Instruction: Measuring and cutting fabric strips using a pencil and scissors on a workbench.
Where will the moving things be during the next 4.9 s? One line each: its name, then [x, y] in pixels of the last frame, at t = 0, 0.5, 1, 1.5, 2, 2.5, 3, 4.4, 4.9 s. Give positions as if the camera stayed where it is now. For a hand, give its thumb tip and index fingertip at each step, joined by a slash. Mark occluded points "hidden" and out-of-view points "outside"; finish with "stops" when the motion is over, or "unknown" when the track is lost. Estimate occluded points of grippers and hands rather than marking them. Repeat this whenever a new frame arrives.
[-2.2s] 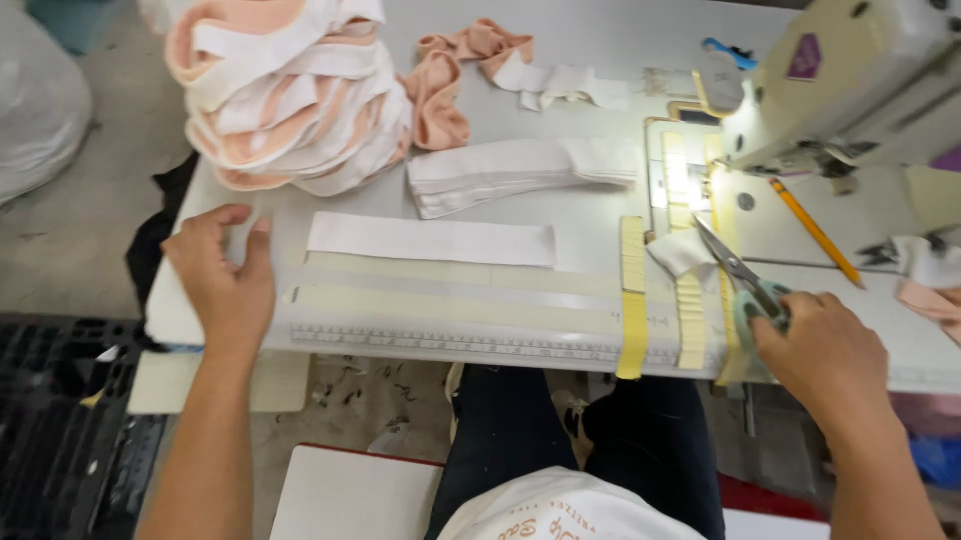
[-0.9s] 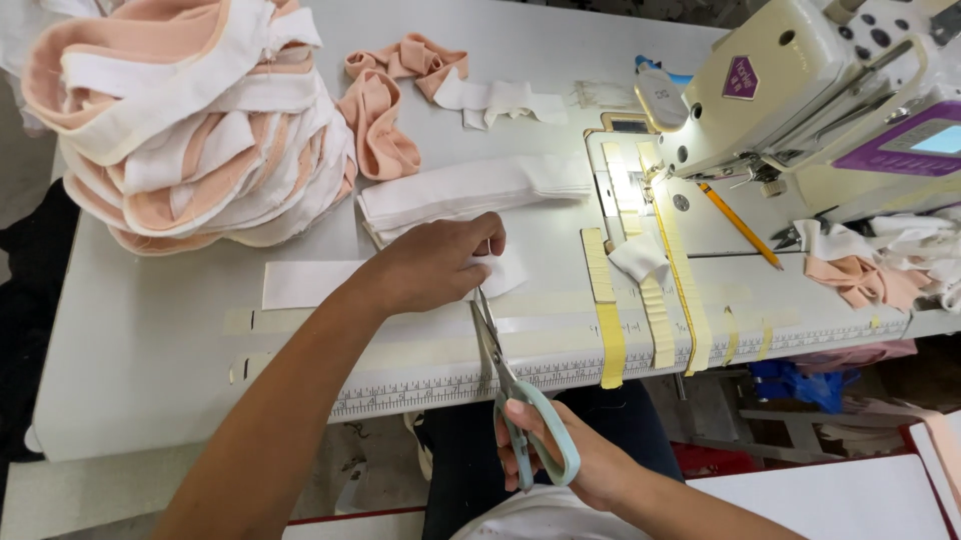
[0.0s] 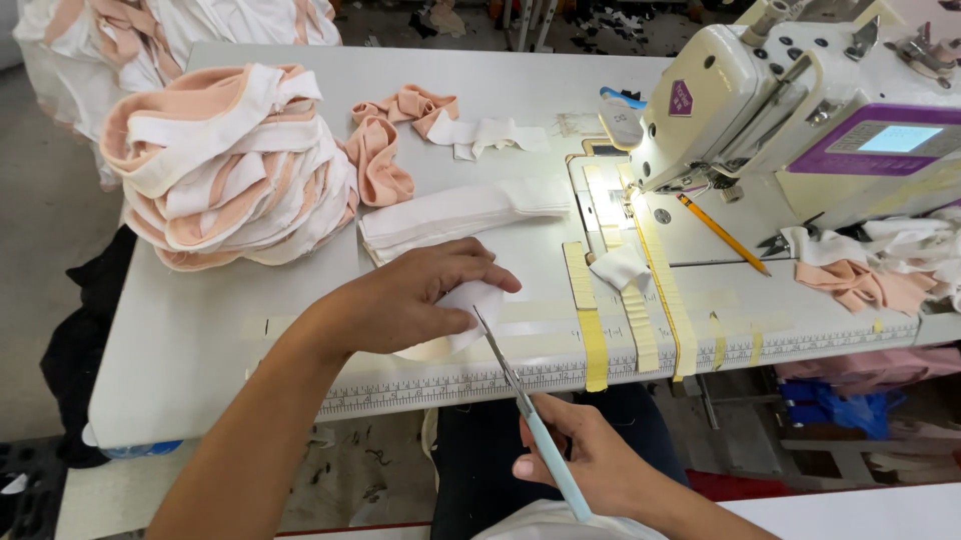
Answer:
scissors with pale teal handles: [527, 408] [559, 423] [594, 389] [656, 261] [688, 289] stops
white fabric strip: [458, 312] [506, 344] [500, 354] [475, 325] [407, 304] [377, 301] [379, 303] [373, 305] [365, 303]
left hand: [467, 321]/[518, 291] [515, 363]/[582, 332] [552, 326]/[613, 276] [481, 330]/[461, 311] [272, 344]/[286, 314] [267, 335]/[283, 311] [280, 329]/[247, 296] [277, 317]/[221, 284] [252, 310]/[186, 279]
right hand: [511, 457]/[538, 451] [552, 462]/[601, 461] [584, 416]/[593, 422] [643, 316]/[654, 290] [492, 333]/[482, 304] [495, 311]/[459, 295] [495, 310]/[455, 304] [495, 304]/[449, 296] [501, 302]/[480, 301]

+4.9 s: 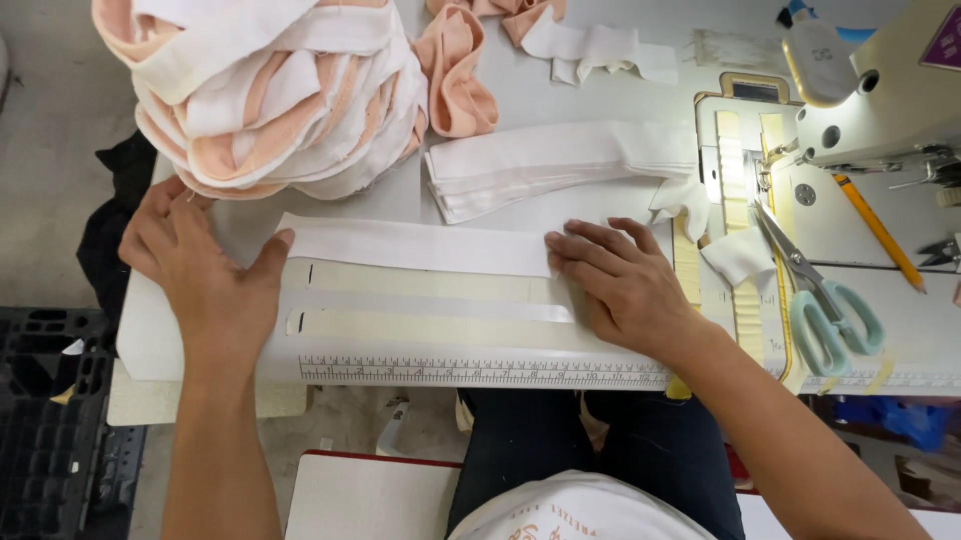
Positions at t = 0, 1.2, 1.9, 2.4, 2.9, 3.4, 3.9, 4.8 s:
small white fabric scrap: [739, 255] [739, 255] [739, 255] [739, 255] [739, 255] [739, 255] [739, 255] [837, 313]
white fabric offcut: [680, 202] [680, 202] [680, 202] [680, 202] [680, 202] [680, 202] [680, 202] [739, 268]
left hand: [287, 238]/[211, 195] [168, 249]/[137, 258] [253, 227]/[249, 212] [307, 250]/[258, 201] [299, 248]/[253, 207] [235, 233]/[218, 223] [222, 241]/[213, 234] [767, 257]/[756, 256]
right hand: [582, 272]/[555, 265] [609, 261]/[631, 239] [543, 278]/[516, 246] [545, 273]/[514, 257] [573, 273]/[532, 256] unknown

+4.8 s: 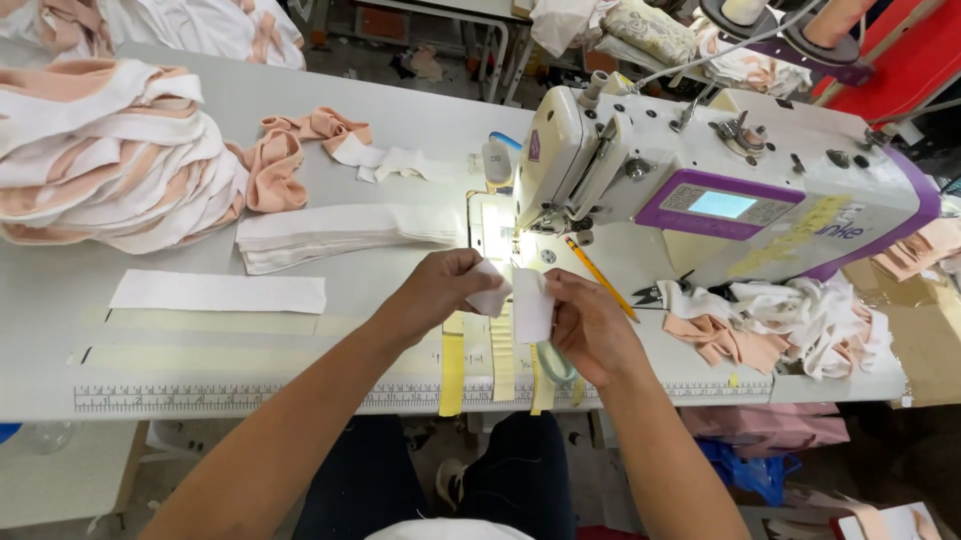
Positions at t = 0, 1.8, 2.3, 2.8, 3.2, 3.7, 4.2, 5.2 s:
white fabric strip: [219, 293] [219, 293] [259, 285] [258, 292] [252, 286] [250, 302] [248, 295] [235, 290]
small white fabric scrap: [530, 305] hidden [60, 279] stops
white fabric offcut: [488, 289] [75, 256] stops
left hand: [496, 276]/[498, 280] [40, 266]/[67, 247] unknown
right hand: [551, 285]/[545, 287] [457, 327]/[428, 319] [355, 309]/[352, 297] [358, 282]/[355, 277] [335, 296]/[333, 279] [316, 269]/[331, 287] [422, 274]/[431, 294] [336, 291]/[337, 282]

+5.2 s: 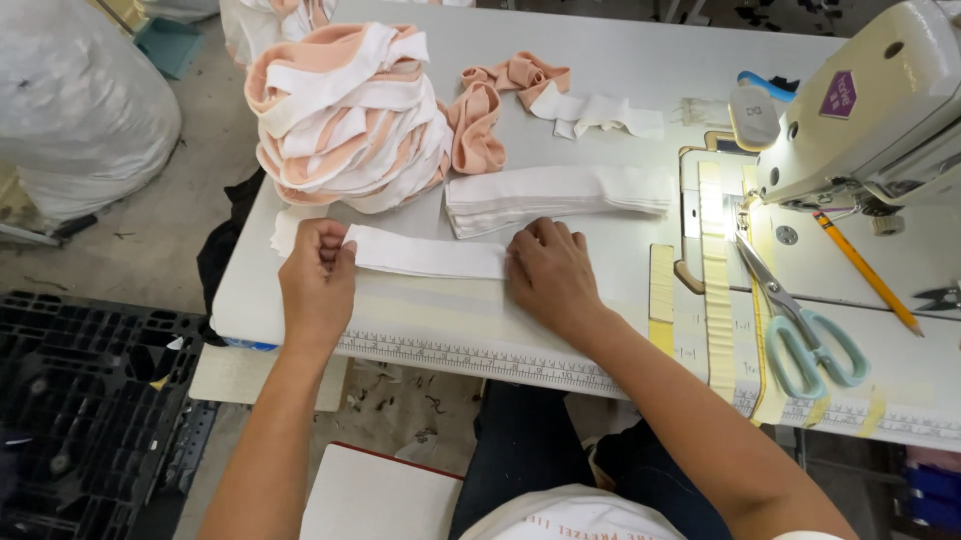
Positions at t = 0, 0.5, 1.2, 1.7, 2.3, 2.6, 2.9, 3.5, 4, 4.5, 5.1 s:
scissors with pale teal handles: [793, 312] [793, 312] [793, 312] [793, 312] [793, 312] [793, 312] [793, 312] [790, 304] [810, 341] [809, 413] [814, 448]
white fabric strip: [428, 256] [425, 250] [439, 255] [439, 252] [439, 249] [439, 250] [436, 246] [428, 248] [593, 263] [747, 375] [780, 417]
left hand: [346, 247]/[341, 235] [347, 245]/[332, 223] [326, 261]/[354, 255] [323, 263]/[351, 253] [315, 259]/[349, 250] [314, 257]/[347, 253] [316, 258]/[348, 252] [508, 261]/[515, 231] [609, 275]/[613, 248] [808, 393]/[803, 390] [811, 427]/[820, 423]
right hand: [514, 261]/[515, 252] [529, 262]/[526, 232] [540, 281]/[521, 282] [553, 269]/[526, 276] [555, 270]/[523, 279] [549, 273]/[520, 282] [552, 269]/[520, 276] [794, 345]/[817, 314] [824, 378]/[820, 362] [838, 498]/[861, 442] [836, 499]/[914, 498]

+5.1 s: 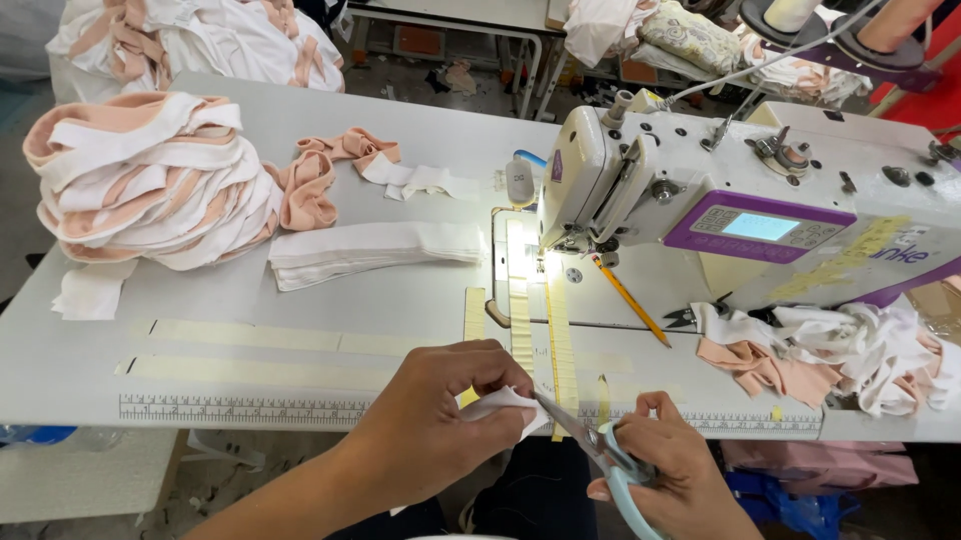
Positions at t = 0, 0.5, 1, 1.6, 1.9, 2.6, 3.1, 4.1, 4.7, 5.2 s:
scissors with pale teal handles: [604, 453] [618, 360] [641, 355] stops
white fabric strip: [503, 408] [473, 411] [473, 402] [280, 310] [276, 303] [266, 294] [268, 301] [263, 301] [259, 293] [319, 230]
left hand: [521, 412]/[528, 408] [513, 370]/[506, 375] [433, 461]/[436, 456] [137, 299]/[144, 283] [187, 304]/[180, 310] [175, 284]/[162, 273] [156, 287]/[142, 279] [163, 303]/[128, 293] [130, 284]/[108, 269] [126, 291]/[108, 278]
right hand: [583, 484]/[636, 471] [626, 385]/[642, 365] [524, 356]/[527, 369] [379, 309]/[373, 298] [365, 327]/[349, 320] [368, 325]/[349, 317] [368, 327]/[346, 319] [382, 323]/[350, 318] [365, 289]/[351, 281] [352, 194]/[352, 177]

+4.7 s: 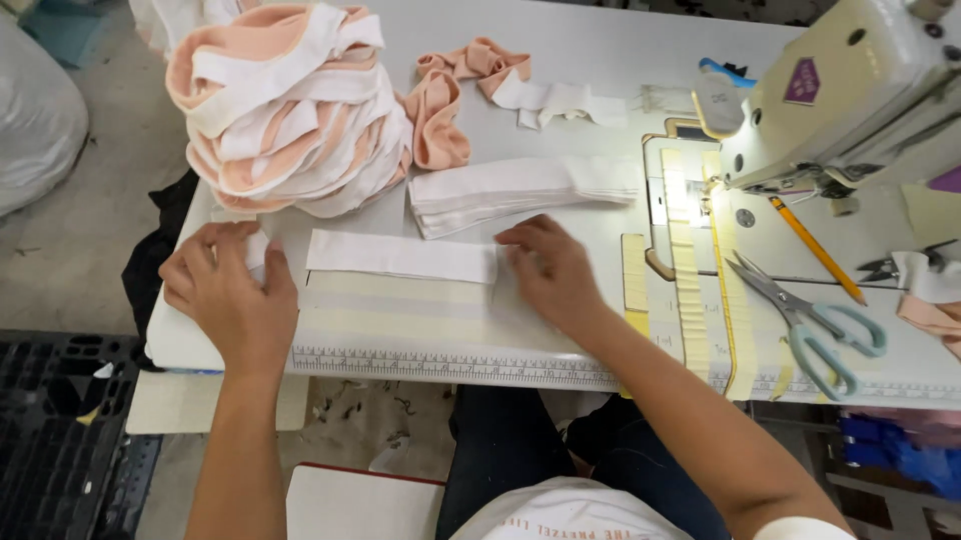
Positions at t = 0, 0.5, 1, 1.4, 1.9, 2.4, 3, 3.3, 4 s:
white fabric strip: [402, 256] [476, 189] [523, 115] stops
white fabric strip: hidden hidden hidden [497, 184] [497, 182] [708, 165] [419, 272] [436, 273] [431, 272]
left hand: [275, 248]/[253, 234] [271, 255]/[254, 243] [278, 264]/[261, 251] [423, 180]/[415, 190] [417, 172]/[417, 170] [752, 133]/[792, 114] [307, 261]/[297, 243] [279, 260]/[275, 244] [298, 266]/[274, 246]
right hand: [515, 251]/[497, 241] [518, 143]/[518, 121] [582, 102]/[582, 48] [576, 226]/[567, 181] [566, 226]/[556, 183] [659, 210]/[642, 188] [515, 282]/[523, 264] [540, 285]/[541, 252] [539, 299]/[527, 290]

